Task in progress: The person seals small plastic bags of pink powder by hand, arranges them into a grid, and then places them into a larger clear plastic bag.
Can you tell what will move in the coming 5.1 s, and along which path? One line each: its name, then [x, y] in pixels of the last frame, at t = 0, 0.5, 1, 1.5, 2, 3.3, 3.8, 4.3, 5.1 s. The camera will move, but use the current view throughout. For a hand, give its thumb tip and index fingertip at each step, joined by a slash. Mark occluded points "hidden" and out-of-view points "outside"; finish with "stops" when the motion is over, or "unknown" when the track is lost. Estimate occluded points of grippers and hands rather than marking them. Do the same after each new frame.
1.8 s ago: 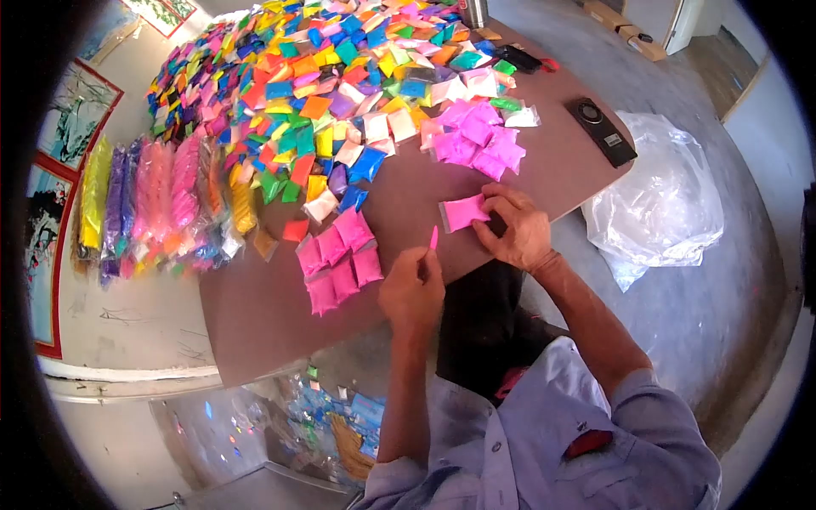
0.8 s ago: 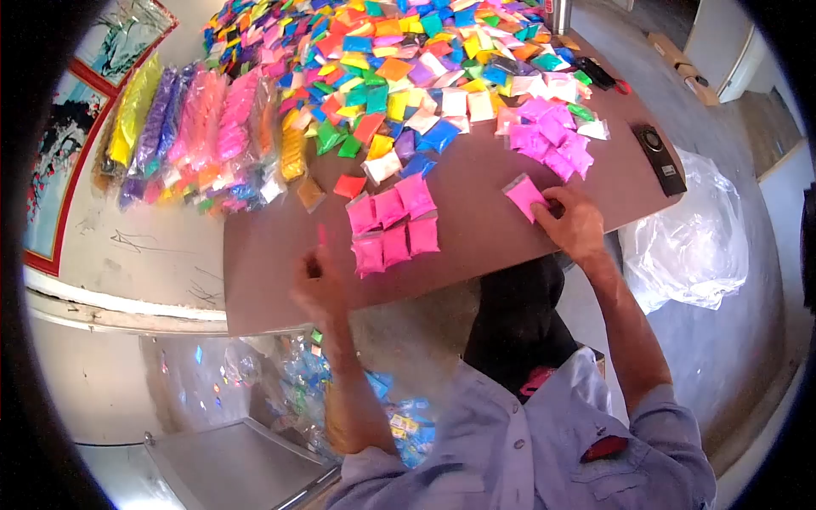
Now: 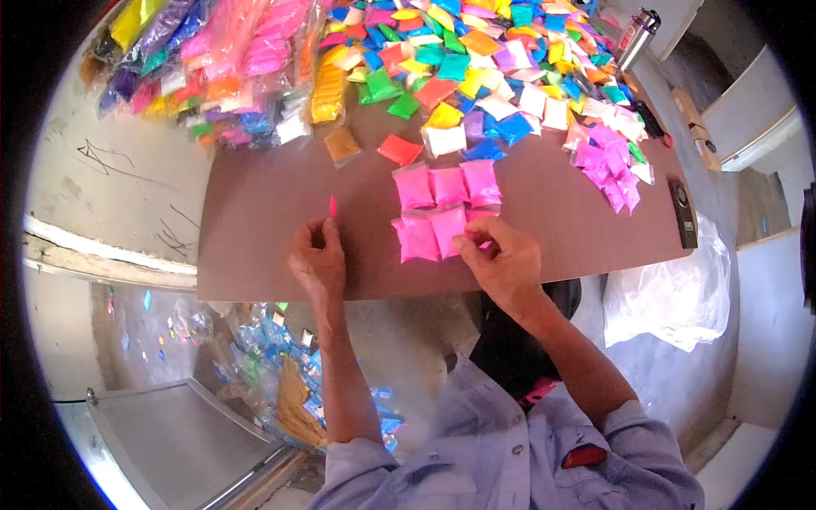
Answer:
thin pink plastic tool: [333, 210] [333, 207] [343, 220] [340, 221] [334, 232] stops
light magenta powder packet: hidden hidden hidden hidden hidden hidden hidden [448, 58] [484, 283]
left hand: [328, 221]/[323, 223] [325, 218]/[323, 224] [339, 227]/[334, 229] [338, 218]/[329, 224] [417, 104]/[400, 88] [482, 9]/[473, 3] [474, 8]/[475, 7] [435, 47]/[423, 41] [453, 312]/[453, 301]
right hand: [458, 242]/[468, 232] [458, 238]/[468, 232] [520, 211]/[524, 208] [516, 134]/[517, 133] [504, 127]/[508, 127] [503, 125]/[506, 126] [503, 125]/[504, 127] [514, 125]/[512, 128] [505, 284]/[493, 289]

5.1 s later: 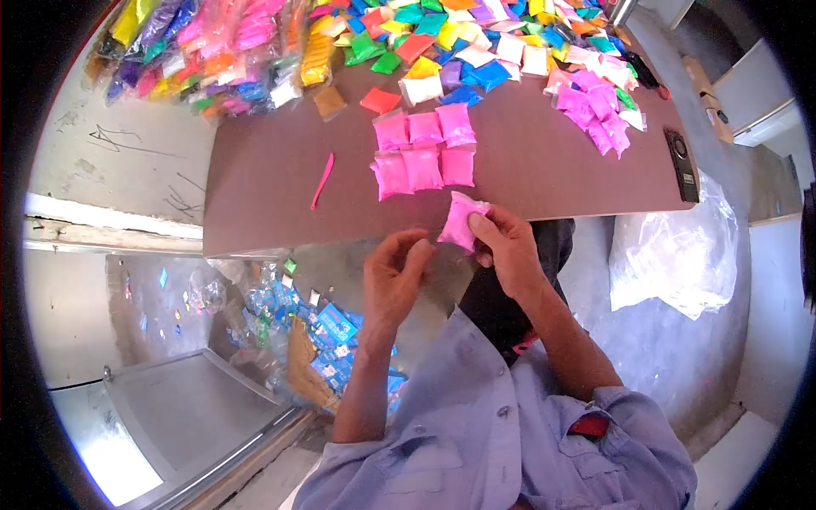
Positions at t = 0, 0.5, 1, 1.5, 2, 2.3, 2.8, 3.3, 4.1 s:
light magenta powder packet: [462, 221] [481, 218] [486, 204] [500, 190] [602, 133] [614, 128] [619, 139] stops
left hand: [423, 242]/[425, 234] [431, 262]/[433, 259] [423, 259]/[427, 259] [416, 244]/[404, 228] [369, 198]/[359, 183] [345, 190]/[336, 175] [428, 41]/[427, 24] outside outside
right hand: [474, 215]/[464, 221] [491, 209]/[484, 220] [500, 194]/[494, 206] [510, 184]/[507, 195] [612, 129]/[614, 131] [604, 132]/[610, 120] [481, 71]/[479, 63] [473, 65]/[472, 60] [471, 64]/[471, 59]

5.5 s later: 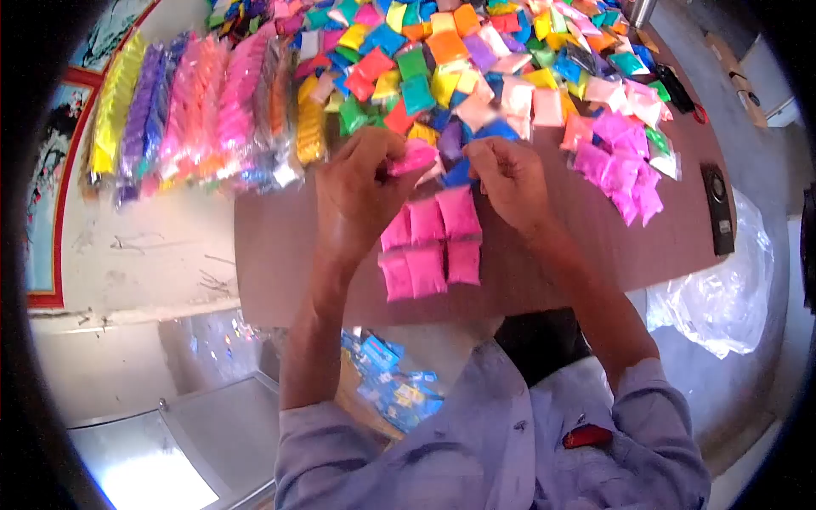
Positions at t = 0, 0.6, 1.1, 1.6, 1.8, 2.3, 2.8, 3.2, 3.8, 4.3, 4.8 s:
pink powder packet: [413, 158] [407, 343] [507, 337] [521, 315] [524, 317] [520, 314] [511, 322] [500, 344] [495, 350] [504, 351] [503, 351]
left hand: [421, 162]/[400, 153] [417, 348]/[390, 339] [436, 363]/[423, 353] [410, 323]/[395, 308] [407, 301]/[397, 281] [421, 310]/[406, 285] [442, 322]/[428, 304] [493, 351]/[490, 344] [485, 341]/[484, 339] [503, 352]/[499, 351] [505, 355]/[500, 352]
right hand: [470, 153]/[469, 160] [485, 346]/[474, 352] [520, 326]/[503, 333] [532, 301]/[522, 306] [536, 304]/[526, 310] [531, 302]/[521, 306] [515, 320]/[510, 310] [506, 347]/[497, 338] [499, 351]/[492, 349] [512, 339]/[503, 338] [517, 337]/[505, 348]

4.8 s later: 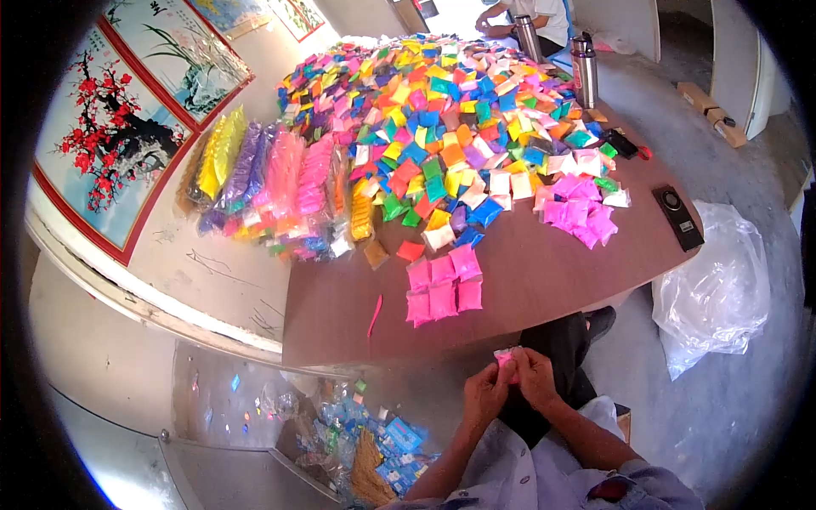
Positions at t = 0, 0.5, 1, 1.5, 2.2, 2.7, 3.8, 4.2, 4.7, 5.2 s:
right hand: [516, 350]/[509, 364] [524, 346]/[515, 359] [514, 355]/[508, 363] [507, 362]/[505, 368] [511, 361]/[509, 365] [509, 358]/[506, 367] [513, 358]/[509, 363] [506, 364]/[504, 366] stops

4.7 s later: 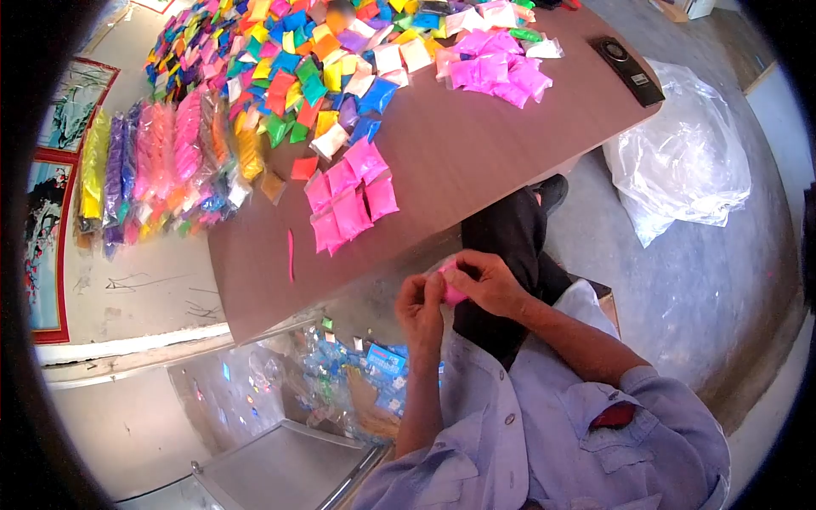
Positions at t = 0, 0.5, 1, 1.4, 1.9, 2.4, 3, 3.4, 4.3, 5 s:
pink powder packet: [450, 283] [448, 281] [450, 280] [456, 271] [452, 259] [468, 245] [506, 240] [499, 251] [457, 250] [468, 265]
left hand: [435, 275]/[439, 282] [431, 274]/[432, 273] [443, 276]/[445, 278] [450, 272]/[453, 275] [450, 268]/[457, 275] [463, 253]/[469, 266] [500, 232]/[496, 240] [492, 244]/[487, 248] [462, 264]/[454, 259] [462, 272]/[459, 266]
right hand: [449, 273]/[444, 272] [447, 274]/[442, 268] [452, 268]/[447, 265] [458, 260]/[451, 260] [462, 259]/[453, 259] [482, 252]/[471, 253] [512, 236]/[505, 234] [504, 243]/[497, 239] [472, 265]/[472, 242] [477, 260]/[469, 253]

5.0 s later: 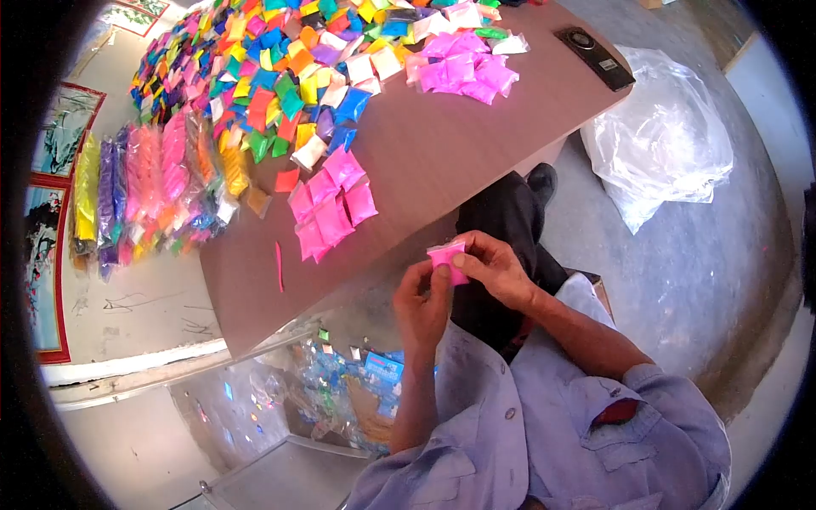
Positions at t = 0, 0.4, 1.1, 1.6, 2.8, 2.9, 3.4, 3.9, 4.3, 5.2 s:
pink powder packet: [447, 261] [449, 271] [449, 270] [445, 262] [452, 269] [451, 272] [457, 278] [451, 270] [450, 268] [457, 145]
left hand: [443, 268]/[440, 263] [433, 265]/[435, 264] [435, 264]/[437, 262] [441, 272]/[443, 271] [443, 266]/[444, 267] [440, 267]/[441, 269] [440, 267]/[441, 266] [444, 269]/[446, 268] [446, 271]/[446, 269] [290, 286]/[291, 283]
right hand: [456, 255]/[448, 250] [453, 264]/[446, 259] [451, 260]/[446, 258] [450, 253]/[446, 254] [457, 261]/[449, 258] [454, 264]/[447, 260] [454, 263]/[449, 262] [454, 259]/[450, 259] [451, 260]/[447, 259] [447, 145]/[454, 135]

